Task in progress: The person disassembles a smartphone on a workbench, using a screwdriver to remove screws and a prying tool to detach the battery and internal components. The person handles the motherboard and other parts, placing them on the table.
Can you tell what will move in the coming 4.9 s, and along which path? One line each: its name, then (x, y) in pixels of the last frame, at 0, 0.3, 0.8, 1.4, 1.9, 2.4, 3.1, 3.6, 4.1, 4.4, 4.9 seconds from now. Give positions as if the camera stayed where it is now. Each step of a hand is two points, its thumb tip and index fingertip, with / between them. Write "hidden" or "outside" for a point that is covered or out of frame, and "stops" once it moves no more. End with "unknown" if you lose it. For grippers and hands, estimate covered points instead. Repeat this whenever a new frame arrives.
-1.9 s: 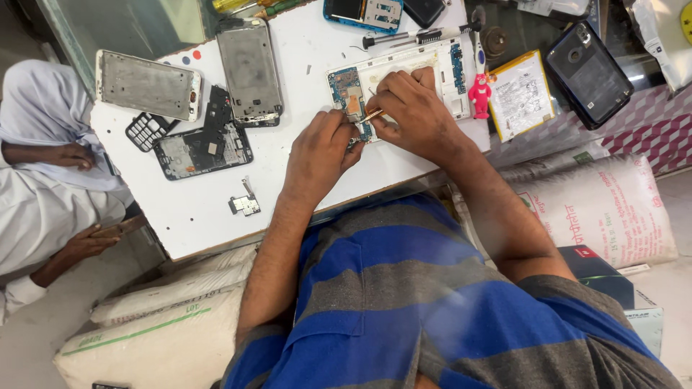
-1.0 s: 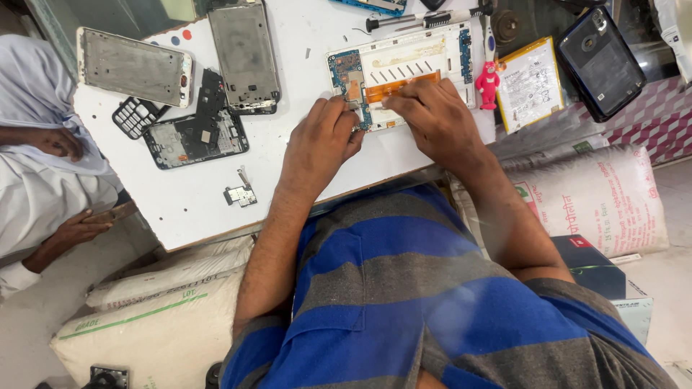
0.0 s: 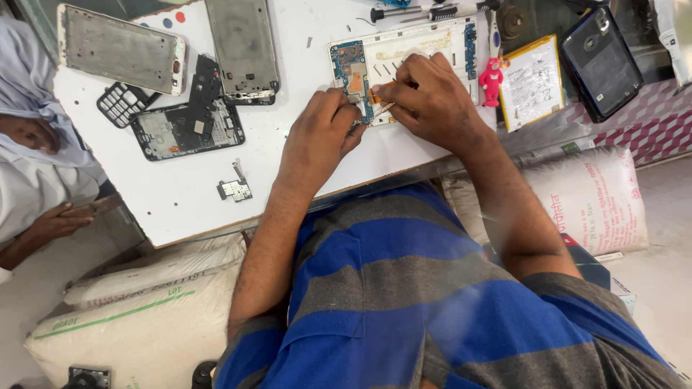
metal tweezers: (379, 112) (393, 116) (398, 122) (395, 116) (426, 103) (377, 92) (362, 92) (355, 106) (352, 101) (357, 99) (360, 93)
left hand: (362, 131)/(353, 117) (364, 128)/(350, 107) (374, 135)/(319, 76) (370, 128)/(327, 79) (372, 139)/(329, 82) (367, 136)/(323, 81) (364, 133)/(322, 84) (365, 136)/(324, 89) (370, 134)/(321, 84) (374, 137)/(325, 86) (376, 134)/(321, 83)
right hand: (384, 104)/(379, 94) (390, 114)/(383, 99) (388, 113)/(389, 104) (394, 111)/(385, 85) (462, 140)/(419, 95) (370, 97)/(377, 76) (365, 95)/(371, 76) (343, 107)/(343, 88) (351, 97)/(337, 89) (354, 102)/(338, 89) (353, 95)/(345, 79)

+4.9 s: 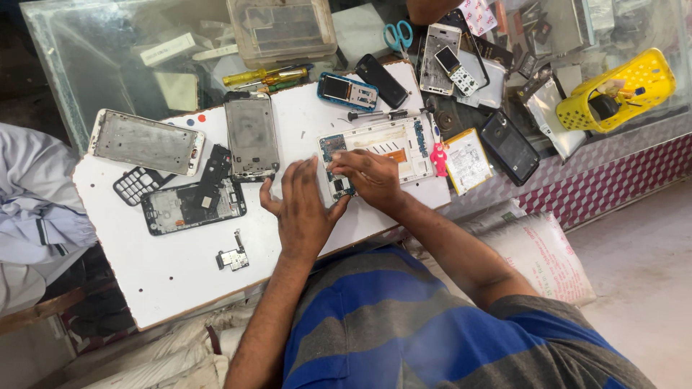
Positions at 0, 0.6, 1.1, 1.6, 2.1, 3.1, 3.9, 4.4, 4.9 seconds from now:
left hand: (350, 201)/(314, 159) (348, 198)/(310, 155) (346, 194)/(309, 149) (348, 192)/(308, 145) (348, 194)/(309, 146) (346, 192)/(306, 145) (347, 193)/(306, 146) (345, 203)/(302, 155) (307, 180)/(304, 164)
right hand: (337, 169)/(335, 157) (329, 167)/(330, 151) (349, 157)/(337, 157) (329, 161)/(332, 146) (333, 162)/(330, 158) (329, 162)/(330, 147) (331, 161)/(329, 148) (335, 159)/(332, 145) (334, 163)/(335, 143)

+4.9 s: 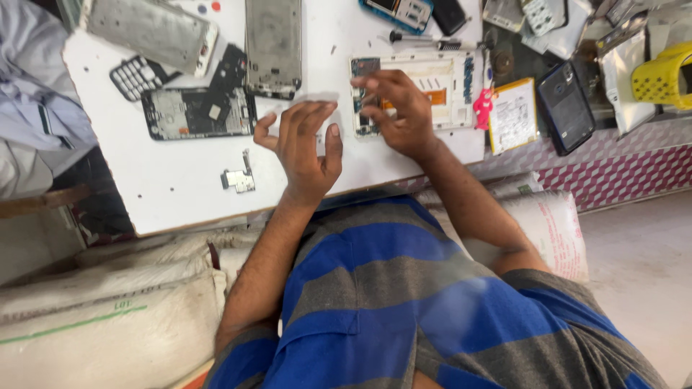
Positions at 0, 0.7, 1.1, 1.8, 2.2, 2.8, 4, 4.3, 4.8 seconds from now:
metal tweezers: (375, 97) (372, 100) (378, 96) (379, 94) (378, 97) (382, 93) (381, 92) (398, 87) (428, 90)
left hand: (334, 123)/(331, 104) (336, 115)/(325, 98) (343, 116)/(333, 93) (354, 120)/(342, 106) (355, 121)/(342, 113) (310, 133)/(303, 130) (279, 134)/(275, 133) (307, 135)/(295, 121) (365, 138)/(345, 105)
right hand: (365, 105)/(369, 80) (363, 104)/(367, 82) (372, 104)/(379, 81) (376, 101)/(392, 67) (376, 105)/(394, 71) (378, 100)/(399, 72) (388, 90)/(405, 72) (415, 85)/(446, 64) (419, 92)/(452, 73)

